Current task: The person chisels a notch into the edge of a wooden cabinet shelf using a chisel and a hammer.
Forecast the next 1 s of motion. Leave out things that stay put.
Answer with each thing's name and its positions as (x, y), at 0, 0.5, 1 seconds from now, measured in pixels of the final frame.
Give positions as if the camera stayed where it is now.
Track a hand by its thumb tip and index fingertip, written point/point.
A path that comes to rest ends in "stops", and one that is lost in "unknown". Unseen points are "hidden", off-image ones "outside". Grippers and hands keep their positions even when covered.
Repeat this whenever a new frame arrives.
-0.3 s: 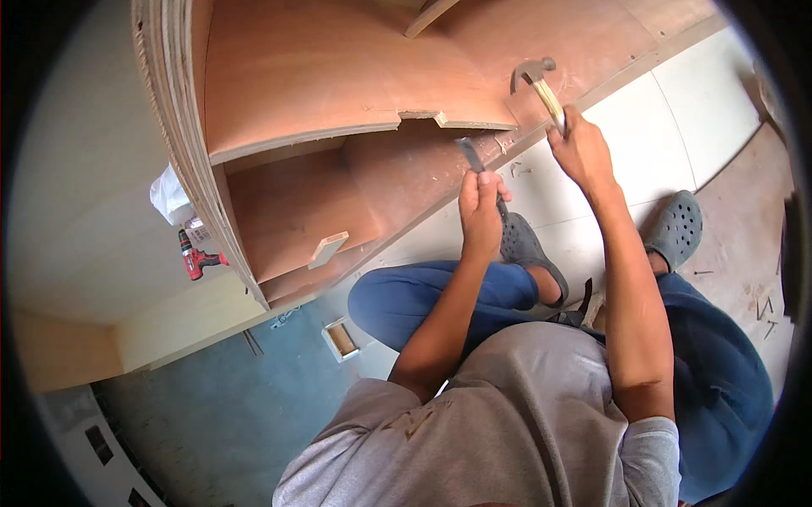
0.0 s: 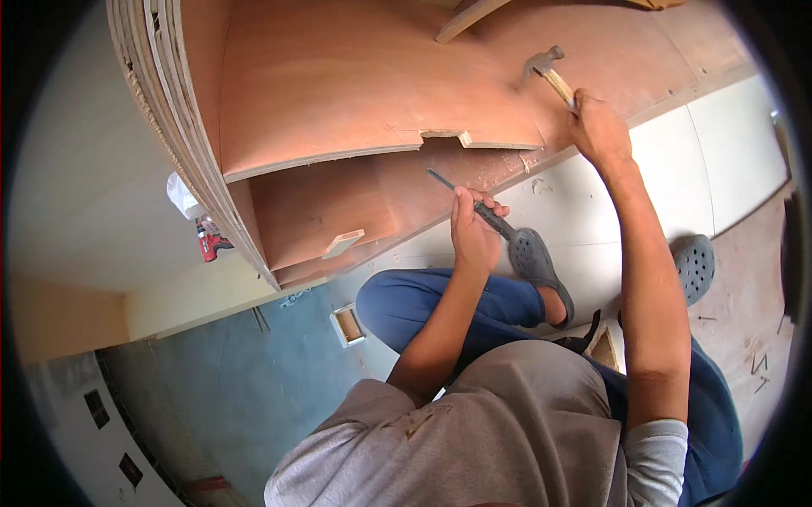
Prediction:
chisel with black handle: (475, 205) (483, 201) (484, 161)
left hand: (457, 189)/(479, 199) (464, 185)/(485, 194) (474, 155)/(491, 153)

